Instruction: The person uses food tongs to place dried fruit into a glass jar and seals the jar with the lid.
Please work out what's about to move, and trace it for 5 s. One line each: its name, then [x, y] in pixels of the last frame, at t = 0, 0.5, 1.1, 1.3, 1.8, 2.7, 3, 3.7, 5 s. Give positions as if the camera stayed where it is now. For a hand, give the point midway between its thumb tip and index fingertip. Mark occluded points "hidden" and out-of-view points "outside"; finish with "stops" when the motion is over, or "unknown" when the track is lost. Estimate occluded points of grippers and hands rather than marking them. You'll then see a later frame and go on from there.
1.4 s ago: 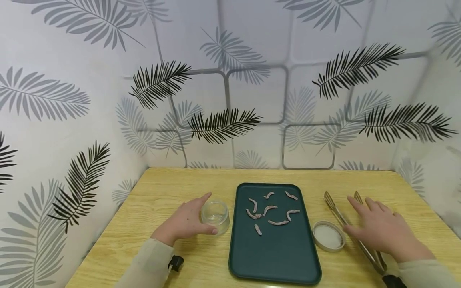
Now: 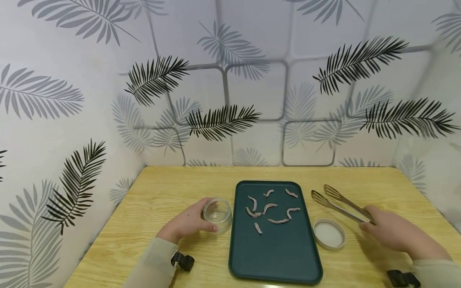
metal food tongs: [349, 208] [328, 200] [314, 196] [314, 197] [315, 196] [265, 199] [258, 206] [249, 205] [292, 192]
dried fruit strip: [291, 193] [291, 193] [291, 193] [291, 192] [292, 192] [239, 195] [231, 202] [215, 206] hidden
right hand: [350, 211] [331, 203] [317, 199] [318, 200] [318, 199] [277, 203] [270, 208] [264, 209] [298, 195]

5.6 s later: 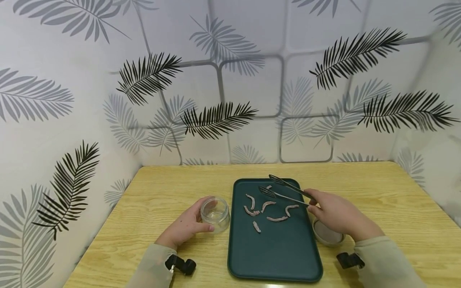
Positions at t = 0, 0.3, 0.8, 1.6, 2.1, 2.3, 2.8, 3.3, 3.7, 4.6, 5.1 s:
metal food tongs: [293, 193] [293, 195] [297, 195] [302, 195] [282, 194] [271, 197] [252, 208] [249, 208] [258, 204] [274, 202] [276, 204]
dried fruit strip: [268, 188] [269, 188] [272, 187] [274, 189] [252, 186] [239, 189] [218, 200] [213, 212] hidden hidden hidden
right hand: [299, 195] [299, 196] [300, 196] [305, 195] [291, 196] [282, 199] [265, 208] [263, 208] [270, 204] [282, 202] [283, 204]

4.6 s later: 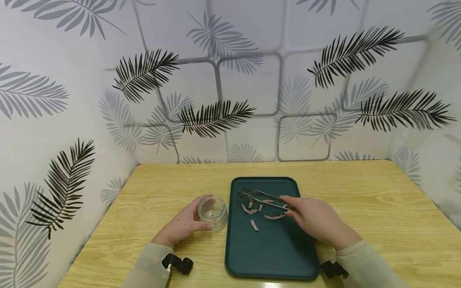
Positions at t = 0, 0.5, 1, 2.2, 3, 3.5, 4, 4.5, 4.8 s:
metal food tongs: [272, 201] [273, 202] [274, 200] [249, 200] [244, 207] [255, 203] [267, 209] [272, 209] [273, 206]
dried fruit strip: [251, 202] [251, 200] [252, 199] [221, 196] [213, 209] hidden hidden hidden hidden
right hand: [280, 201] [281, 202] [282, 201] [262, 202] [258, 207] [266, 203] [277, 207] [281, 207] [282, 204]

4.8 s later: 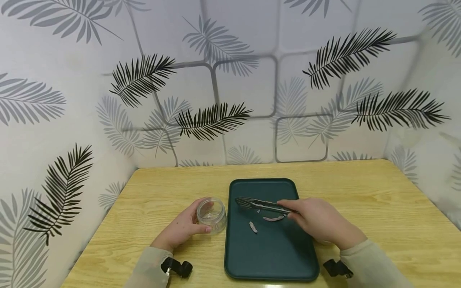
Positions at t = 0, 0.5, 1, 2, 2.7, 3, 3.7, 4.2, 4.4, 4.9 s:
metal food tongs: [271, 207] [260, 199] [247, 207] [258, 206] [292, 200] [295, 201] [298, 203] [296, 202] [294, 200] [269, 195]
dried fruit strip: [246, 205] [233, 193] [217, 200] hidden hidden hidden hidden hidden hidden hidden
dried fruit strip: [260, 208] [260, 208] [260, 208] [260, 208] [260, 208] [260, 208] [263, 203] [260, 199] [257, 196] [230, 188]
right hand: [280, 205] [272, 200] [261, 207] [268, 206] [298, 197] [301, 198] [303, 201] [301, 198] [299, 197] [279, 198]

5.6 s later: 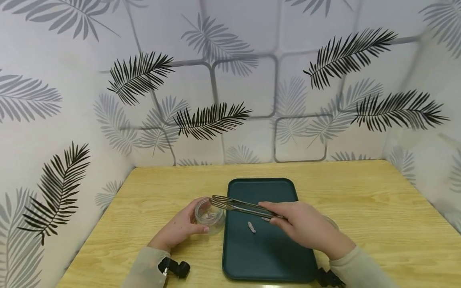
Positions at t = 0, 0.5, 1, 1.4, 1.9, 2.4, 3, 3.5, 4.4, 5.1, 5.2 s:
metal food tongs: [250, 208] [277, 202] [302, 211] [306, 216] [305, 211] [296, 206] [275, 202] [251, 204] [249, 203] [283, 201] [290, 201]
dried fruit strip: [267, 219] [267, 219] [267, 219] [273, 219] [274, 211] [264, 205] [243, 195] [219, 200] hidden hidden hidden
right hand: [263, 207] [286, 201] [308, 205] [312, 212] [310, 208] [303, 204] [284, 202] [262, 203] [259, 201] [290, 200] [295, 200]

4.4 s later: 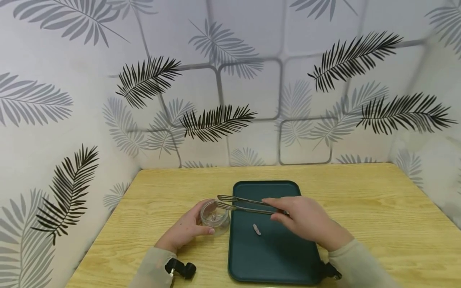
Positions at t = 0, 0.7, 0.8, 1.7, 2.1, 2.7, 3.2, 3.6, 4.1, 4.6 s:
metal food tongs: [254, 206] [288, 204] [295, 204] [322, 210] [321, 211] [320, 209] [299, 204] [278, 201] [254, 201] [245, 204]
dried fruit strip: [290, 211] [290, 211] [290, 211] [290, 211] [290, 208] [291, 207] [271, 202] [249, 200] [227, 201] [215, 205]
right hand: [264, 205] [295, 203] [300, 203] [324, 209] [323, 211] [325, 209] [305, 204] [284, 202] [264, 200] [255, 202]

